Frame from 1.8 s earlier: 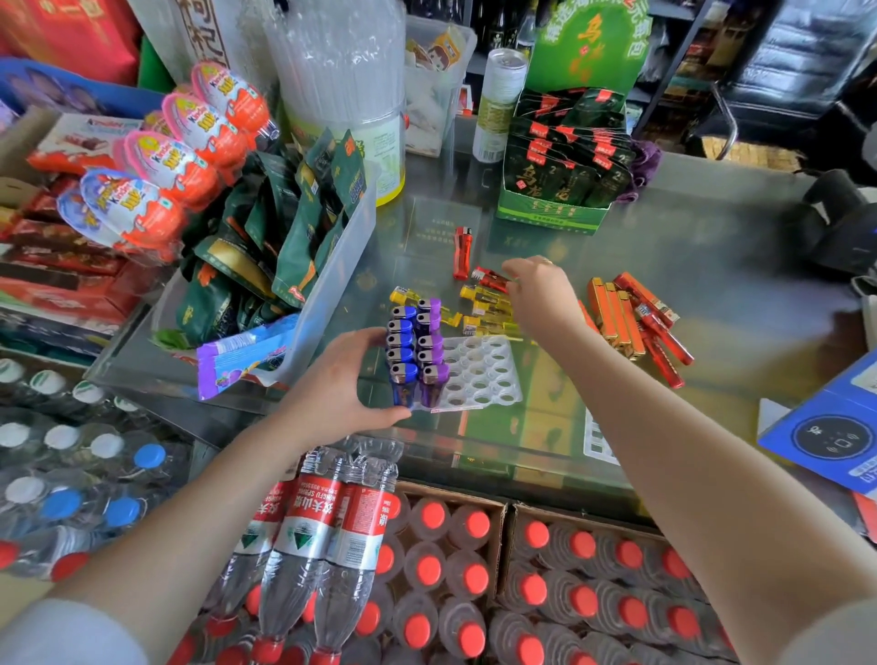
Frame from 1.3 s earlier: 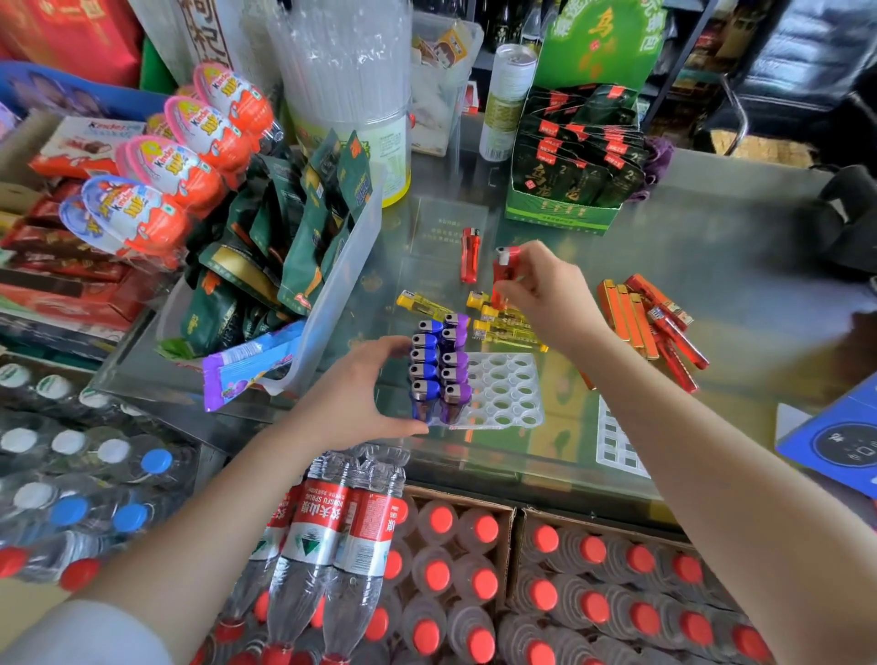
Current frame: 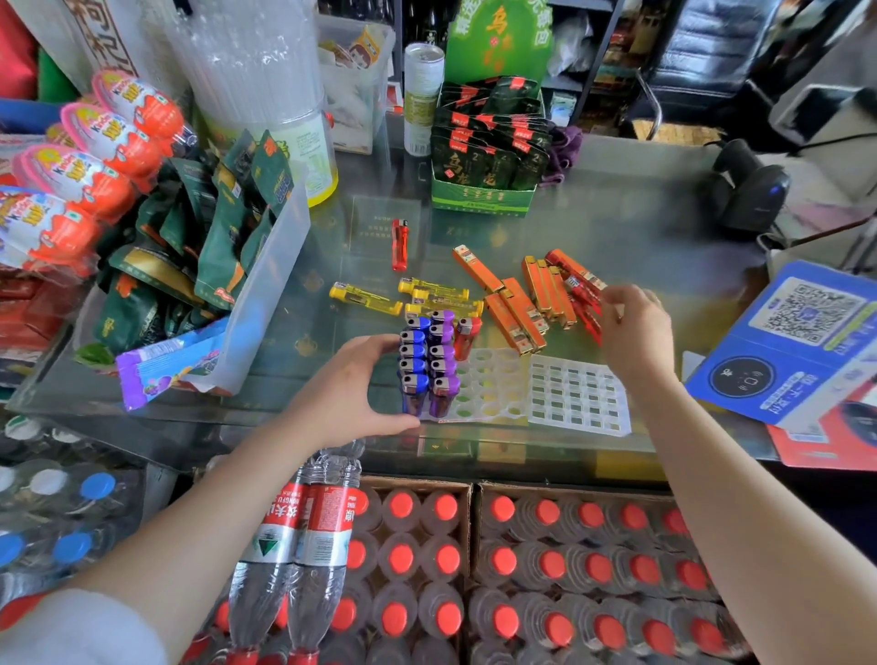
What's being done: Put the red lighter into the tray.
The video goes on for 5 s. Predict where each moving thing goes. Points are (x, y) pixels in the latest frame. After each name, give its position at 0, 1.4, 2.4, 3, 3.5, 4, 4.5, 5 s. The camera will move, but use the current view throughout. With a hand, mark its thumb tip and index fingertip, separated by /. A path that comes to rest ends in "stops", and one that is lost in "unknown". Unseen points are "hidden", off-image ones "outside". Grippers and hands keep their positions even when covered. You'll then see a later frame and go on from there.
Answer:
red lighter: (585, 296) (476, 339) stops
red lighter: (589, 324) (589, 324) (584, 309) (590, 308) (485, 358) (471, 359) (402, 322) (402, 322)
right hand: (616, 302)/(606, 296) (458, 347)/(485, 343) (585, 317)/(584, 311) (580, 323)/(587, 322) (464, 374)/(476, 365) (470, 375)/(485, 367) (591, 274)/(589, 264) (571, 291)/(578, 285)

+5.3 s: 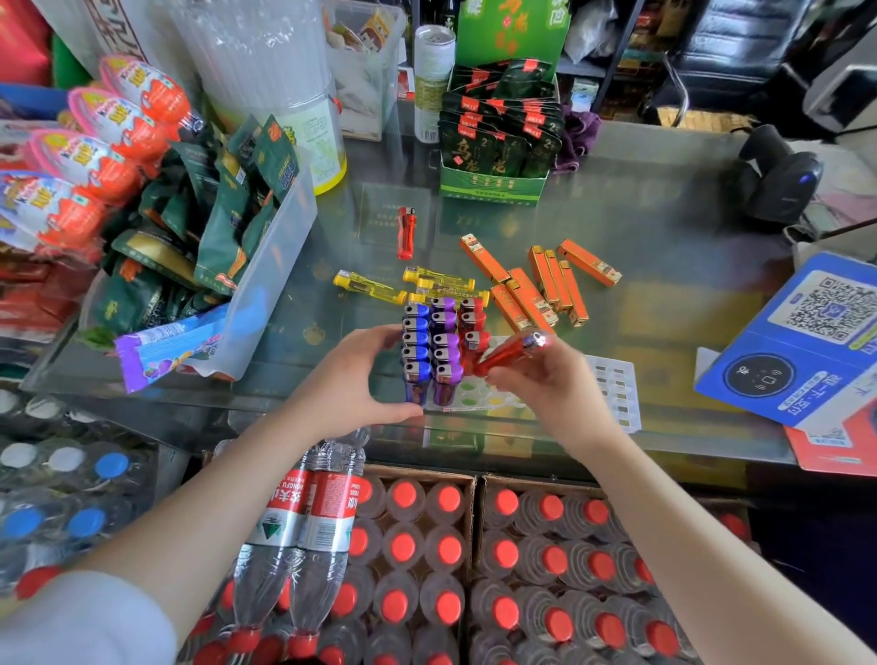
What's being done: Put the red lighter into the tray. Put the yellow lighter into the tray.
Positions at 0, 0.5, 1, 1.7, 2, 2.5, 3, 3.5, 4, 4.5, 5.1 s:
white tray with round holes: (469, 384) (448, 386) (424, 356) (410, 355) (417, 358) (406, 369) (402, 369) (410, 363) (401, 368) (402, 365) (413, 353)
red lighter: (506, 352) (459, 359) (391, 325) stops
red lighter: (406, 233) (406, 233) (406, 233) (423, 223) (468, 297) (414, 347) (414, 352) (454, 344) (431, 345) (426, 349) (414, 358)
left hand: (425, 406)/(421, 326) (416, 409)/(410, 338) (374, 396)/(360, 325) (364, 391)/(354, 319) (367, 392)/(353, 318) (370, 388)/(357, 318) (370, 386)/(358, 314) stops
right hand: (487, 377)/(492, 362) (455, 374)/(468, 361) (416, 247)/(423, 254) (419, 237)/(429, 236) (449, 311)/(456, 308) (407, 370)/(425, 363) (404, 370)/(432, 365) (425, 353)/(436, 343) (412, 360)/(426, 354) (401, 371)/(428, 339) (461, 290)/(450, 289)

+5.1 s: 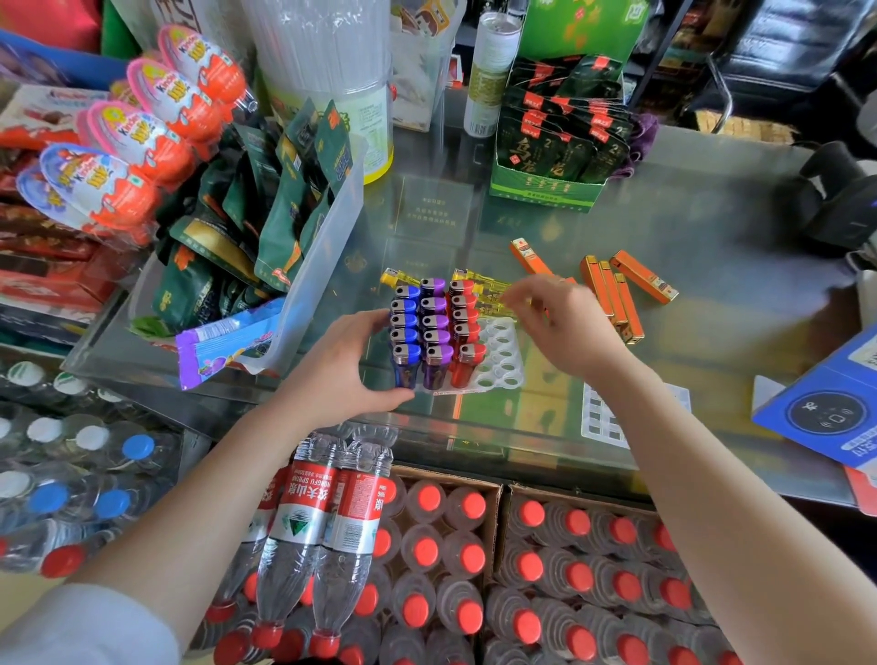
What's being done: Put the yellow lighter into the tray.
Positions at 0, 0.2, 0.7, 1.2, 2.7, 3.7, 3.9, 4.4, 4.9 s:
yellow lighter: (485, 281) (485, 281) (478, 274) (507, 294) (496, 297) stops
yellow lighter: (495, 296) (495, 296) (495, 296) hidden (512, 296) (505, 331) (497, 320) (465, 314) (465, 314)
yellow lighter: (496, 308) (496, 308) (496, 308) (496, 308) (496, 308) hidden hidden (517, 311) (551, 300)
left hand: (414, 390)/(407, 312) (411, 394)/(404, 316) (413, 393)/(404, 314) (414, 393)/(405, 313) (414, 392)/(405, 314) (410, 404)/(404, 320) (411, 403)/(404, 322) (411, 408)/(406, 323) (418, 399)/(405, 314)
right hand: (517, 299)/(504, 297) (514, 261)/(497, 260) (482, 278)/(484, 271) (478, 307)/(484, 294) (509, 287)/(497, 277) (488, 342)/(495, 329) (485, 335)/(499, 329) (519, 304)/(502, 280) (520, 314)/(534, 311)

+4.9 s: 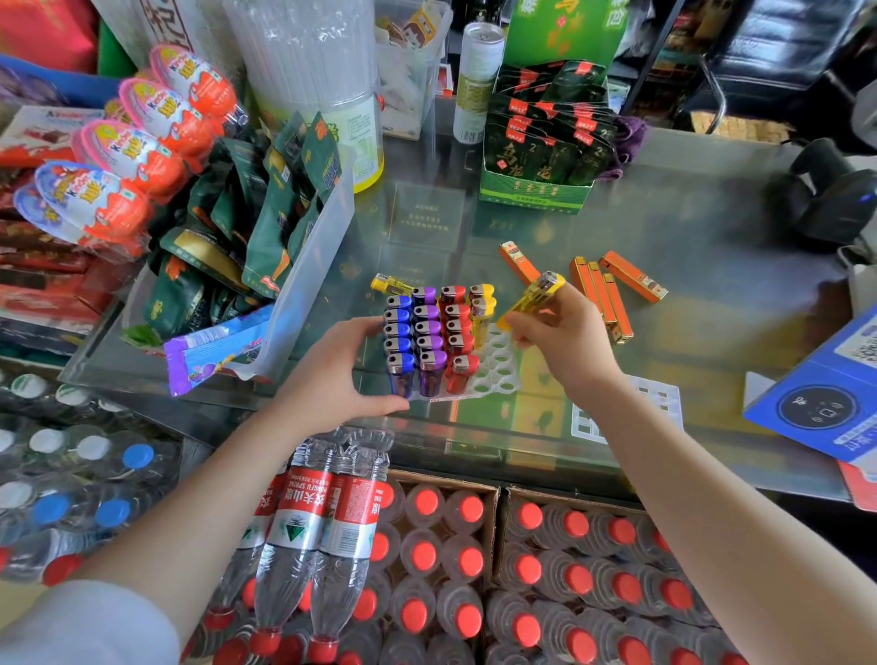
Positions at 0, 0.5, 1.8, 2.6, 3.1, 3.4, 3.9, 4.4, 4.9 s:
white tray with round holes: (456, 370) (458, 372) (421, 391) (434, 373) (431, 371) (430, 367) (432, 331) (424, 226) (422, 215)
yellow lighter: (532, 300) (491, 336) (445, 163) stops
yellow lighter: (396, 285) (396, 285) (403, 292) (483, 341) (464, 348) (464, 339) (443, 193) stops
left hand: (408, 402)/(395, 318) (408, 400)/(397, 321) (370, 416)/(359, 361) (389, 397)/(379, 333) (389, 397)/(372, 324) (393, 392)/(376, 320) (395, 345)/(365, 278) (388, 258)/(384, 224) (412, 315)/(417, 289)
right hand: (508, 316)/(522, 312) (480, 353)/(497, 348) (457, 308)/(425, 288) (475, 358)/(484, 347) (459, 360)/(475, 356) (462, 353)/(480, 347) (471, 346)/(482, 328) (453, 239)/(466, 226) (507, 315)/(513, 305)

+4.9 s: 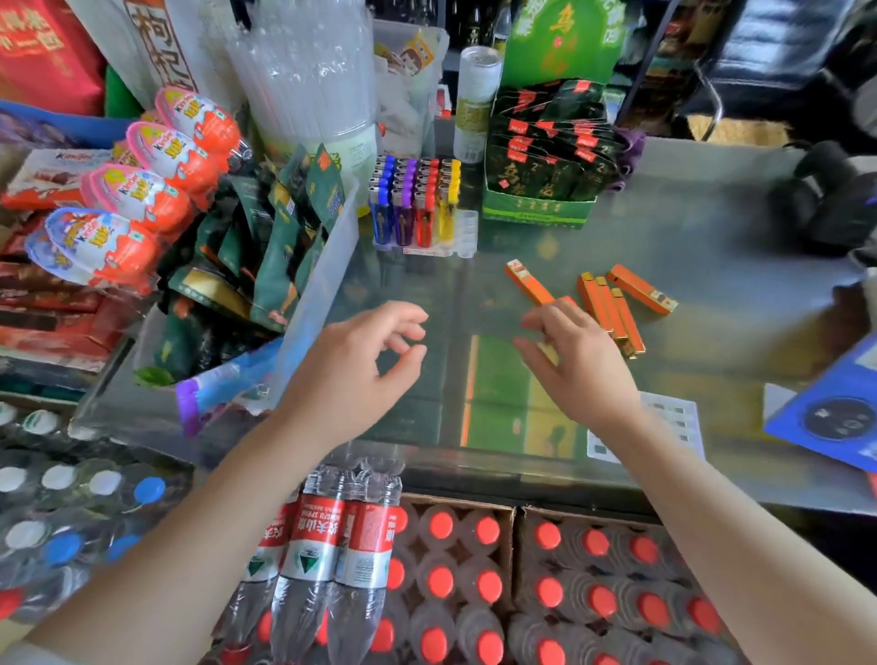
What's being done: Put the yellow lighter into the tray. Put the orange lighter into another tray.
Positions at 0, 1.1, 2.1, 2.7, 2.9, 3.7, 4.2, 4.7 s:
white tray with square grid: (660, 426) (483, 400) (491, 398) (483, 403) (479, 408) (491, 397) (489, 395) (474, 404)
orange lighter: hidden (574, 335) (580, 353) (455, 350) (447, 362) (443, 352) stops
orange lighter: (559, 359) (559, 359) (559, 359) (559, 359) (559, 359) (534, 350) (514, 355) (459, 362)
left hand: (423, 345)/(426, 317) (461, 437)/(445, 349) (464, 442)/(452, 355) (461, 444)/(442, 359) (461, 442)/(442, 359) (465, 436)/(447, 342) (466, 437)/(444, 345) (462, 438)/(444, 349)
right hand: (517, 337)/(523, 326) (562, 357)/(555, 345) (566, 359)/(568, 352) (460, 356)/(462, 359) (452, 369)/(460, 366) (554, 346)/(550, 342) (509, 352)/(500, 321) (448, 367)/(463, 354)

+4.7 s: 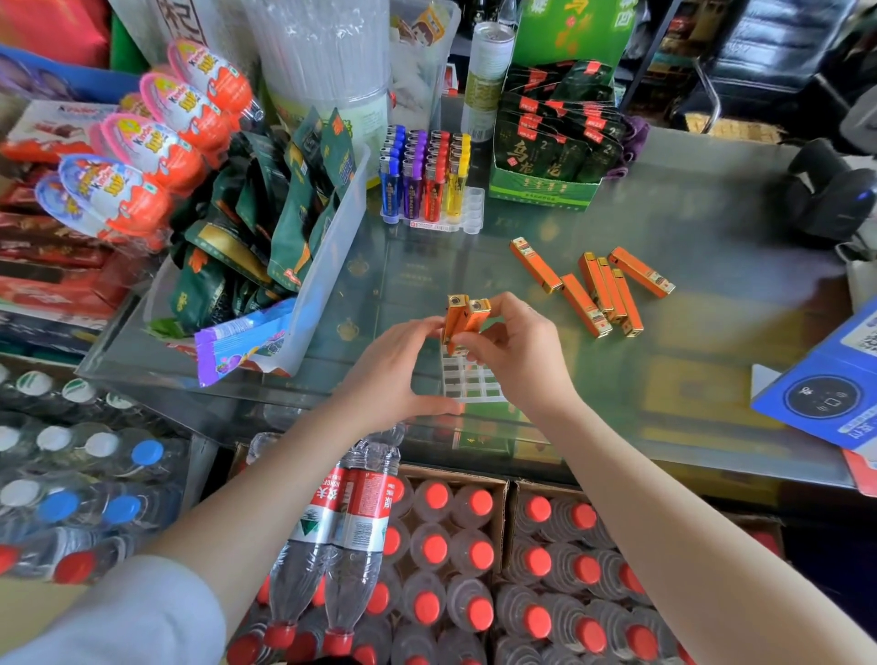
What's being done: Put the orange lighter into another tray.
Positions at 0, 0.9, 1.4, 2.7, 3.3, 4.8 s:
white tray with square grid: (477, 374) (478, 377) (493, 361) (489, 356) (482, 365) (511, 358)
orange lighter: (536, 265) (536, 265) (536, 265) (513, 330) (464, 331) (469, 337)
orange lighter: (585, 306) (585, 306) (585, 306) (585, 306) (585, 306) (559, 307)
left hand: (465, 404)/(450, 318) (460, 406)/(449, 319) (463, 398)/(451, 314) (464, 394)/(445, 315) (460, 397)/(443, 320) (483, 396)/(466, 319)
right hand: (455, 334)/(470, 322) (456, 341)/(475, 335) (482, 322)/(494, 310) (512, 334)/(521, 305) (466, 330)/(472, 307) (547, 307)/(551, 307)

